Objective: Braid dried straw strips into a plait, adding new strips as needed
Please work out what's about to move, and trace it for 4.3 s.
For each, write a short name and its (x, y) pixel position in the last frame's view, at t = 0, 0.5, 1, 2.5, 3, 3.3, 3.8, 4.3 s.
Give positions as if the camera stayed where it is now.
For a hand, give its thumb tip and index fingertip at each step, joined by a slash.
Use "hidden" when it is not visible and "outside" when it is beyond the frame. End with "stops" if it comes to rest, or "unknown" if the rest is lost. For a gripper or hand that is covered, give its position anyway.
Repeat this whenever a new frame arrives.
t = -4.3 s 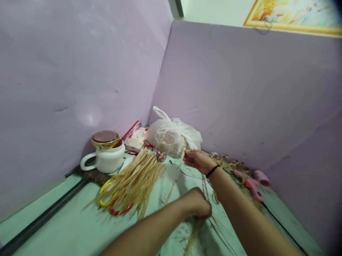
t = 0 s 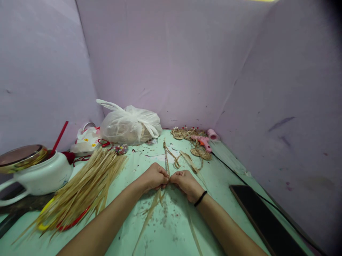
left hand: (167, 182)/(169, 184) (167, 188)/(167, 189) (172, 191)/(173, 192) (170, 181)/(169, 183) (171, 180)/(170, 183) (168, 181)/(169, 184) (161, 182)/(163, 185) unknown

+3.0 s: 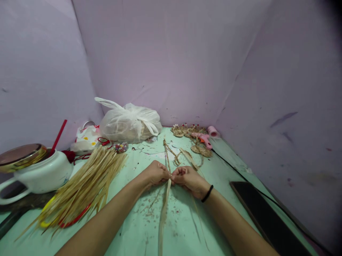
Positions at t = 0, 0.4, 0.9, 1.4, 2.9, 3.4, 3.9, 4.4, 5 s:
long tan straw strip: hidden hidden hidden hidden (156, 212) (159, 212) (154, 213) (161, 216) (166, 215)
thin yellowish straw strip: hidden hidden hidden hidden (135, 215) (136, 218) (136, 218) (173, 217) (180, 217)
left hand: (171, 178)/(170, 180) (168, 178)/(169, 181) (161, 179)/(163, 183) unknown

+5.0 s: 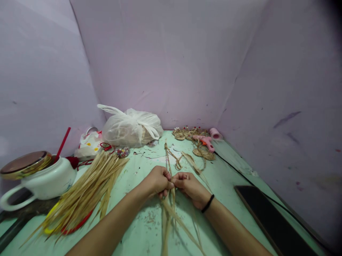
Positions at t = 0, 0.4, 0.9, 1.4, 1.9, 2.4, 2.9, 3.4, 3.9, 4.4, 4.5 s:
long tan straw strip: (167, 222) (176, 222) (177, 221) (192, 218) (192, 216) (192, 216) (193, 217) (191, 220) (180, 200) (197, 219) (197, 221)
thin yellowish straw strip: (182, 224) (195, 223) (195, 222) (118, 172) stops
left hand: (172, 186)/(171, 179) (177, 186)/(173, 179) (155, 201)/(159, 199) (136, 165)/(137, 165) (173, 180)/(174, 178) (172, 183)/(172, 184) (174, 183)/(168, 185) (172, 184)/(170, 184) (173, 186)/(171, 185) (170, 186)/(169, 187) (171, 186)/(168, 188)
right hand: (172, 183)/(174, 184) (172, 184)/(174, 185) (172, 182)/(174, 184) (172, 182)/(175, 184) (170, 180)/(174, 182) (171, 181)/(174, 183) (173, 182)/(175, 183) (176, 185)/(178, 187) (175, 192)/(172, 198) (170, 184)/(171, 183) (170, 186)/(171, 188)

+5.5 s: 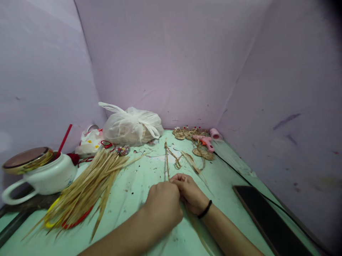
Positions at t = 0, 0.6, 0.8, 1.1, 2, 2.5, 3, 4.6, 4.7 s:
braided straw plait: (168, 174) (168, 174) (168, 175) (169, 176) (169, 177) (170, 178) (170, 179) stops
left hand: (174, 196)/(173, 197) (167, 187)/(165, 186) (168, 187)/(165, 185) (170, 187)/(167, 187) (165, 190)/(166, 194) (167, 180)/(166, 189) (170, 192)/(167, 193) (175, 208)/(176, 208) unknown
right hand: (170, 183)/(172, 184) (171, 186)/(171, 187) (174, 186)/(173, 190) (172, 195)/(169, 200) (172, 188)/(175, 190) (173, 187)/(174, 189) (175, 190)/(174, 192) (171, 192)/(171, 192) (171, 192)/(172, 193)

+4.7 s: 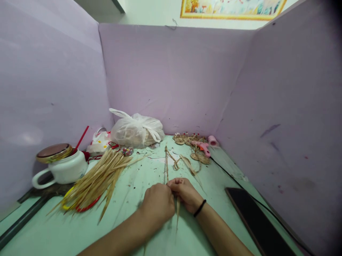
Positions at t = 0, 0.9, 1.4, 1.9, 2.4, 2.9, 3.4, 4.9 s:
right hand: (169, 187)/(169, 188) (171, 194)/(169, 198) (170, 181)/(168, 184) (167, 187)/(169, 190) (169, 189)/(170, 189) (168, 188)/(169, 189) (171, 194)/(171, 198) (168, 191)/(169, 191)

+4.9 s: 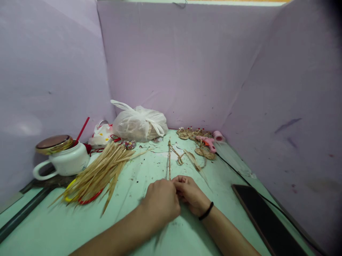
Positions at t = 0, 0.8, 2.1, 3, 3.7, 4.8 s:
right hand: (172, 186)/(173, 186) (174, 190)/(175, 194) (173, 189)/(173, 188) (174, 195)/(172, 199) (172, 189)/(173, 192) (170, 190)/(172, 191)

